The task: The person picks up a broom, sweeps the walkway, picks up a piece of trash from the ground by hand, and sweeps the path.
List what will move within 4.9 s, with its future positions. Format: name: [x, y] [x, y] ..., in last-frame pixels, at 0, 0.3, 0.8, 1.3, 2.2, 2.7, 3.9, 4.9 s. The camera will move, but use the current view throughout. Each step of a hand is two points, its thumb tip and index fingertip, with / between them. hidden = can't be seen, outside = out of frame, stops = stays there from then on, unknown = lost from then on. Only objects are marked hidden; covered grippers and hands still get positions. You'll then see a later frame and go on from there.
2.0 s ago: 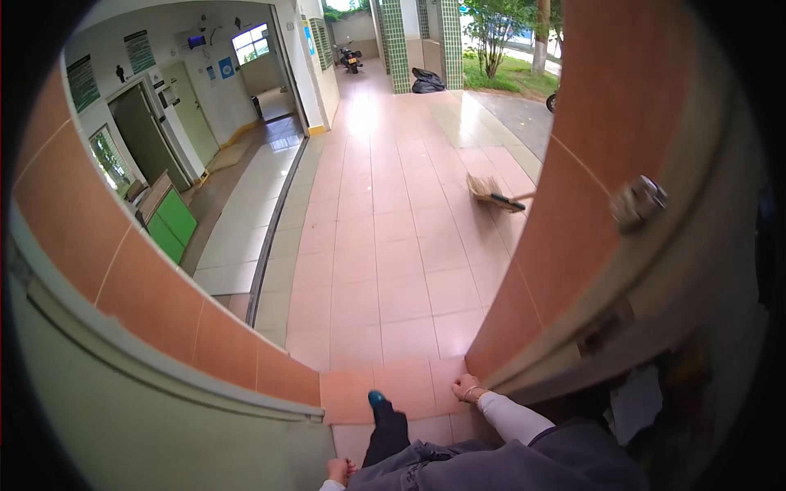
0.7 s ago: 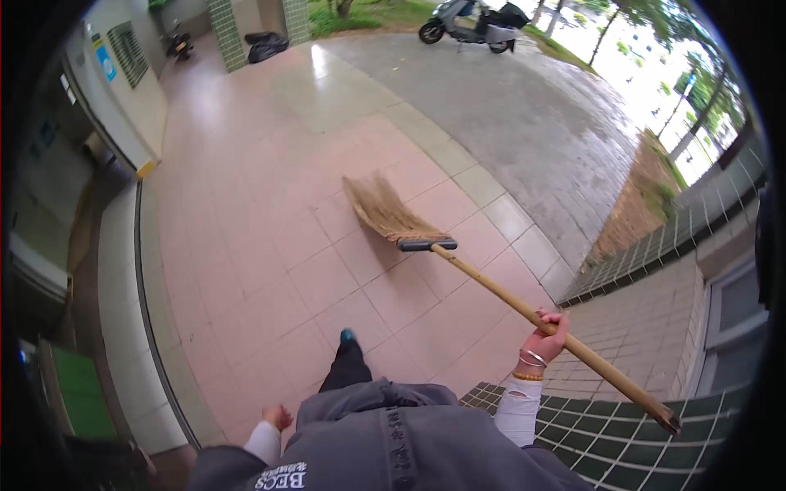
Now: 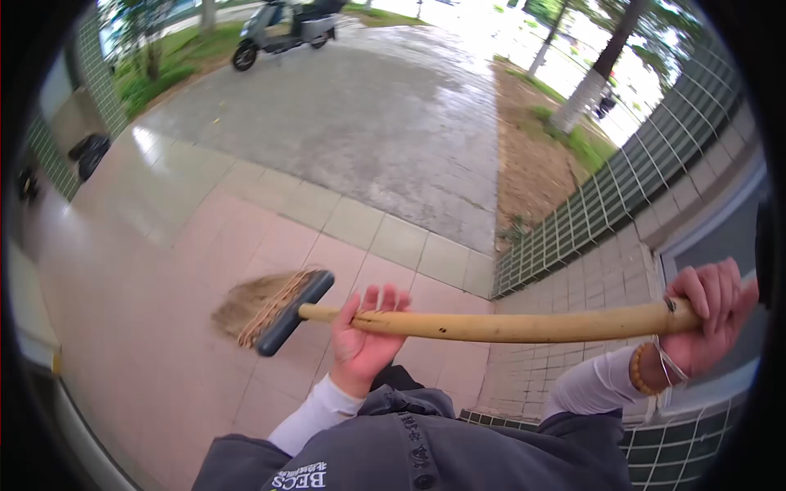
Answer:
straw broom with bamboo handle: [344, 318] [468, 181] [480, 127] [503, 155] [489, 148] hidden [516, 141] [523, 139]
left hand: [352, 289]/[375, 282] [403, 203]/[402, 207] [443, 141]/[439, 143] [529, 162]/[525, 162] [500, 166]/[497, 164] unknown
right hand: [753, 270]/[733, 296] [649, 187]/[653, 182] [600, 159]/[605, 153] [619, 227]/[621, 223] [552, 209]/[556, 211] unknown

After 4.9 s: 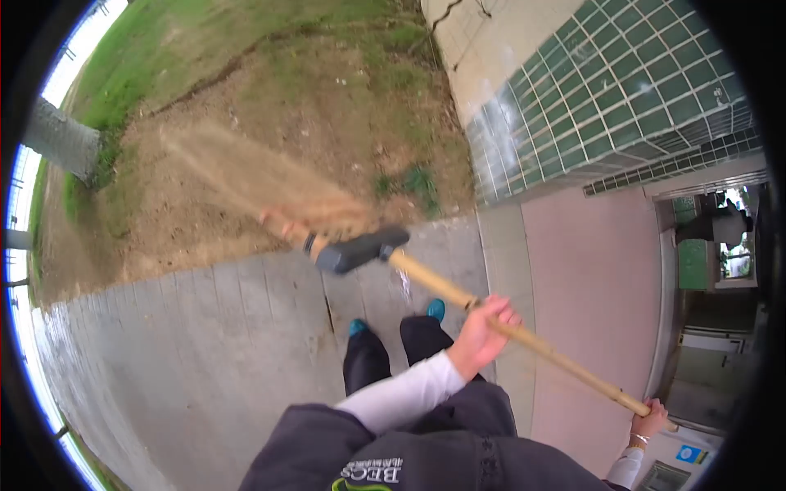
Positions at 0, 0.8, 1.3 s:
straw broom with bamboo handle: [411, 266] [526, 367] [493, 414]
left hand: [505, 300]/[495, 310] [597, 380]/[593, 386] [531, 410]/[528, 417]
right hand: [651, 401]/[651, 408] [663, 432]/[666, 431] [665, 435]/[666, 429]

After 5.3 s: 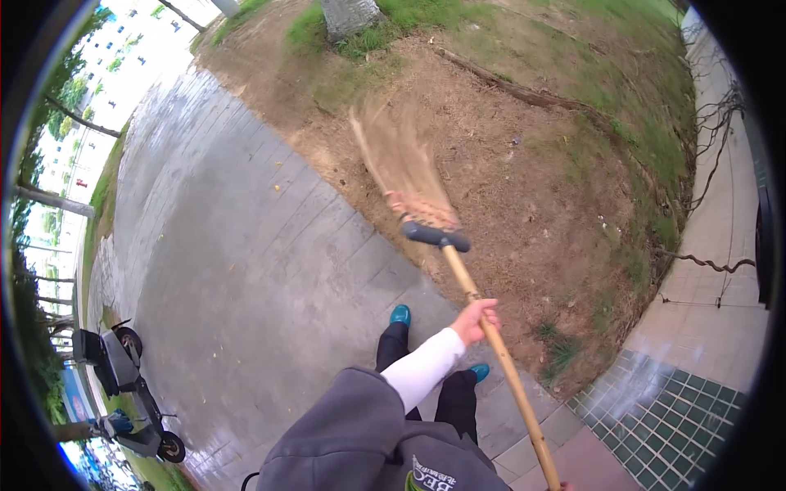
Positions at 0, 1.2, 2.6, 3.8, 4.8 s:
straw broom with bamboo handle: [453, 259] [302, 143] [322, 106] [324, 126] [246, 84]
left hand: [496, 300]/[487, 308] [310, 147]/[309, 147] [332, 114]/[330, 115] [353, 110]/[357, 118] [287, 62]/[281, 69]
right hand: [554, 490]/[559, 489] [589, 158]/[588, 160] [458, 59]/[461, 52] [585, 98]/[600, 98] outside

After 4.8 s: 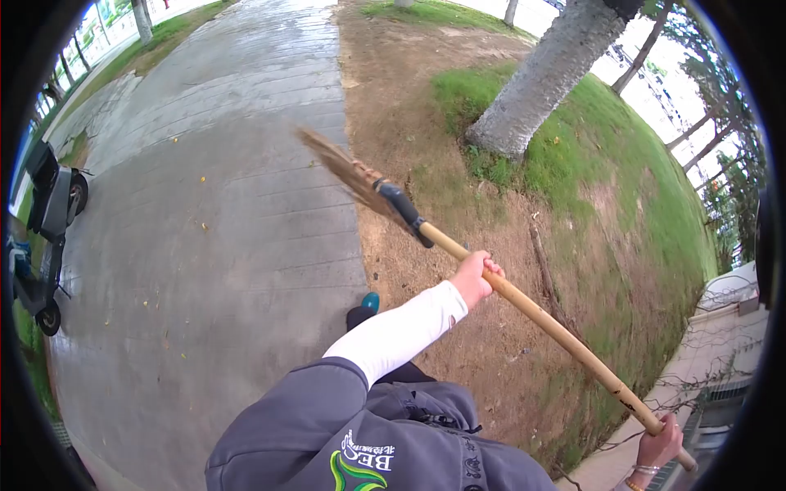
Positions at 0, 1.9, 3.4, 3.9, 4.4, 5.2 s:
straw broom with bamboo handle: [442, 241] [410, 145] hidden [278, 140] [254, 157] [257, 129]
left hand: [487, 251]/[479, 256] [431, 155]/[425, 159] unknown
right hand: [661, 417]/[663, 422] [525, 283]/[531, 282] unknown

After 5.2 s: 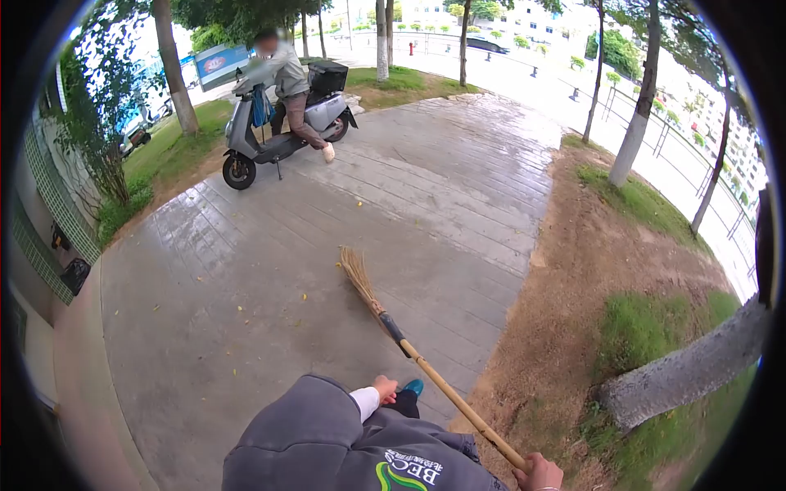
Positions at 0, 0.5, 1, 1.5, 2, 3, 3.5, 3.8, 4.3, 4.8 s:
straw broom with bamboo handle: [420, 361] [423, 301] [446, 299] [463, 306] [464, 304] [469, 305] [481, 307] [474, 317] [495, 292] [532, 286]
left hand: [395, 384]/[394, 389] [396, 284]/[389, 283] [544, 114]/[571, 116] [643, 180]/[642, 177] [643, 201]/[644, 207] [477, 217]/[471, 219] [428, 291]/[435, 316] [428, 303]/[431, 308] [487, 290]/[486, 291] [541, 300]/[540, 299]
right hand: [519, 469]/[532, 464] [565, 396]/[581, 384] [579, 376]/[595, 362] [590, 381]/[603, 367] [589, 382]/[600, 373] [584, 387]/[600, 374] [588, 348]/[604, 336] [575, 342]/[600, 340] [600, 438]/[603, 434] [578, 466]/[583, 462]

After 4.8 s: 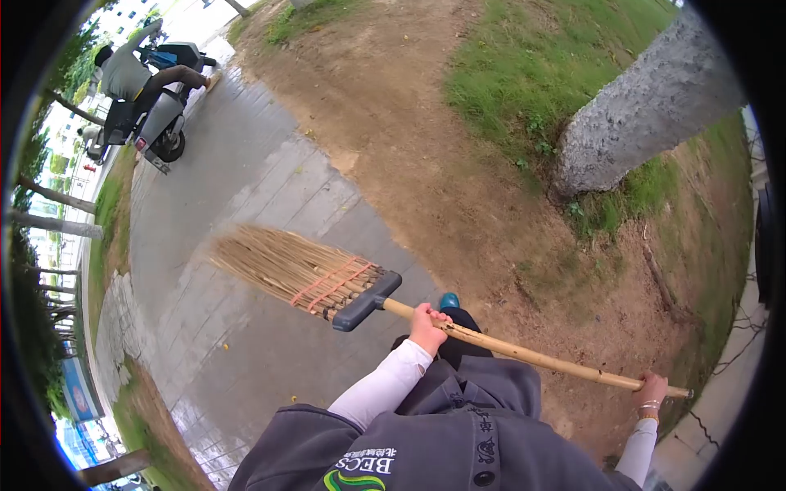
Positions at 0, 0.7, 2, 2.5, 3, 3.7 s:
straw broom with bamboo handle: [403, 311] [403, 260] [416, 253] hidden hidden [201, 207]
left hand: [430, 304]/[430, 311] [428, 262]/[425, 266] [439, 253]/[440, 259] unknown
right hand: [641, 389]/[643, 385] [554, 425]/[564, 422] [599, 388]/[606, 381] unknown

